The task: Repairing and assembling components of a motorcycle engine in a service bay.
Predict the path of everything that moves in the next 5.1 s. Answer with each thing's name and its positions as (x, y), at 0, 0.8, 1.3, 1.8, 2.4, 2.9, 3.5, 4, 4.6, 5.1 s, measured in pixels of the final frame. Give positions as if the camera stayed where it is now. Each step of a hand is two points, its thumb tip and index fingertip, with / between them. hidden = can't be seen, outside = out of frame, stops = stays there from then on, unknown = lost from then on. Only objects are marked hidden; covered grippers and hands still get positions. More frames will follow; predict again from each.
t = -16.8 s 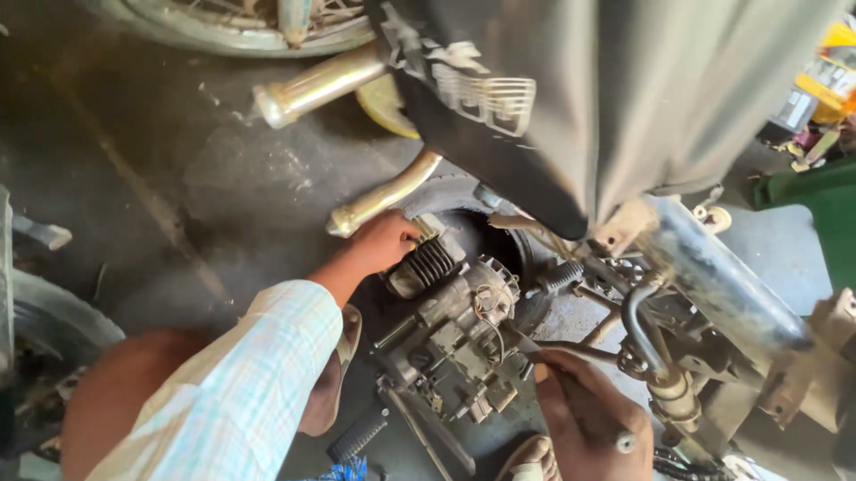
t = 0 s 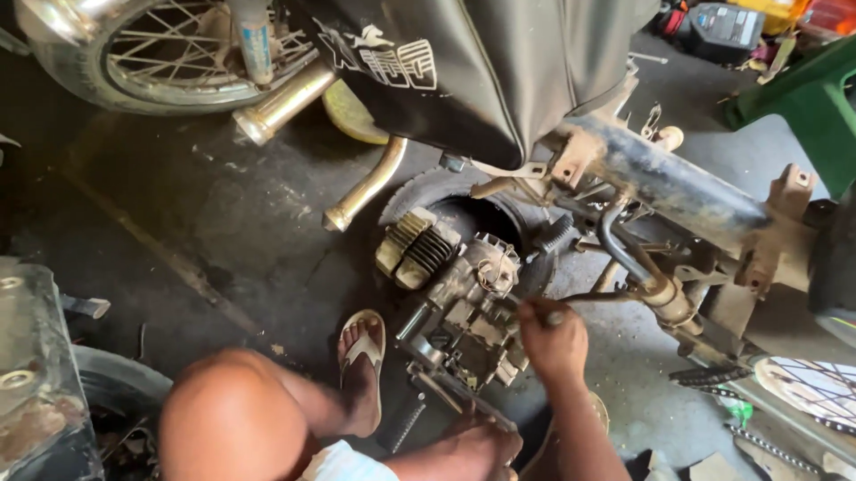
dark-handled cleaning brush: (535, 311) (530, 291) (578, 297) (609, 328) (614, 321) (619, 320) (650, 319) (628, 325) (578, 302) (507, 289)
right hand: (516, 307)/(521, 302) (538, 293)/(528, 286) (569, 292)/(567, 284) (595, 325)/(595, 312) (601, 320)/(599, 304) (608, 316)/(604, 303) (637, 313)/(635, 299) (611, 320)/(610, 304) (553, 297)/(551, 287) (493, 287)/(493, 274)

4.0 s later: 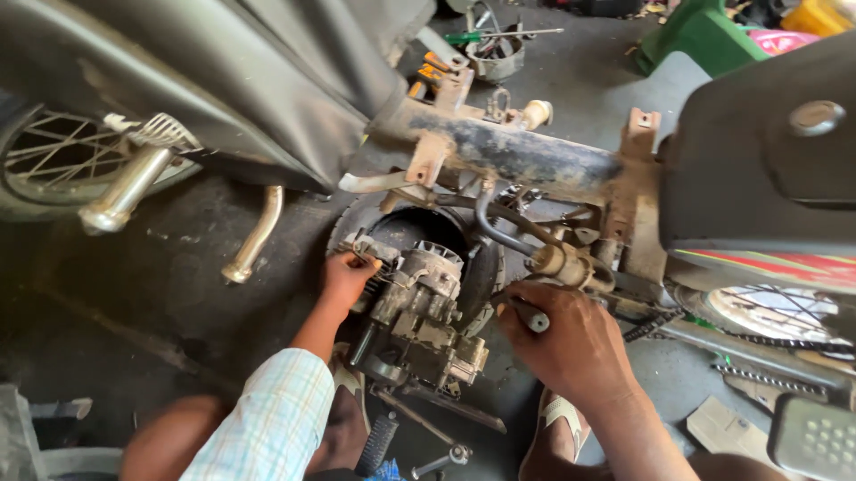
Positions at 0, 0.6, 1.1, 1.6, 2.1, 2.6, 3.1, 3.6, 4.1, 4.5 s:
dark-handled cleaning brush: (524, 313) (509, 295) (440, 299) (450, 290) (486, 282) (473, 294) (470, 291) (478, 287) (496, 283) (484, 285)
left hand: (378, 262)/(373, 263) (406, 225)/(400, 228) (397, 222)/(401, 209) (392, 221)/(396, 211) (395, 221)/(400, 211) (394, 224)/(397, 214) (400, 225)/(402, 210) (402, 225)/(405, 215) (395, 232)/(400, 218) (393, 233)/(398, 223)
right hand: (504, 312)/(507, 295) (483, 297)/(485, 286) (427, 301)/(427, 288) (449, 292)/(453, 284) (473, 281)/(478, 278) (463, 289)/(469, 282) (463, 290)/(469, 284) (473, 286)/(477, 280) (490, 285)/(492, 276) (476, 284)/(476, 276)

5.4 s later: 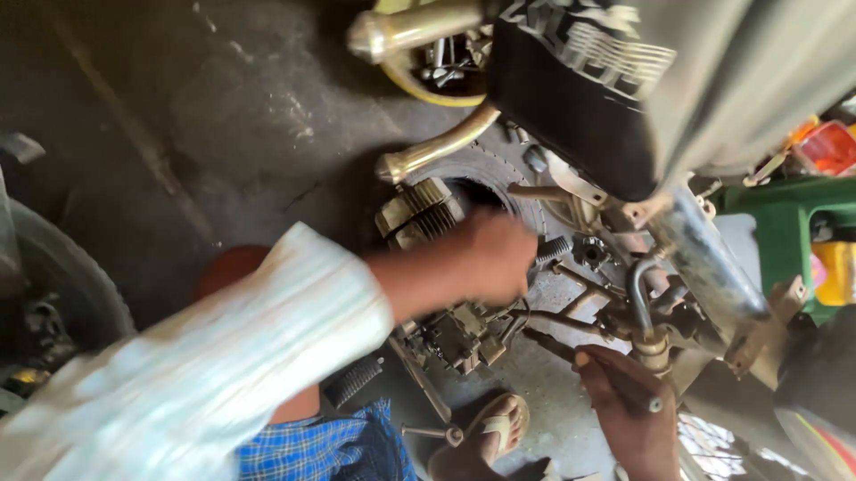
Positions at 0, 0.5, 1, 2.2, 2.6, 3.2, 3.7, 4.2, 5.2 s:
small motorcycle engine: (452, 314) (448, 276) (513, 266) (495, 261) stops
dark-handled cleaning brush: (595, 370) (614, 348) (683, 370) (564, 350) (578, 333) (583, 350) (607, 346) (588, 347) (503, 308)
left hand: (505, 286)/(495, 267) (454, 445)/(438, 430) (516, 342)/(463, 333) (577, 193)/(597, 169) (573, 198)/(595, 171) (570, 206)/(590, 172) (569, 217)/(565, 196) (572, 226)/(563, 205) (567, 225)/(556, 206)
right hand: (585, 363)/(588, 350) (603, 346)/(609, 325) (674, 362)/(680, 344) (574, 338)/(567, 336) (583, 327)/(580, 323) (577, 335)/(575, 331) (592, 333)/(589, 327) (575, 331)/(579, 317) (496, 303)/(486, 284)

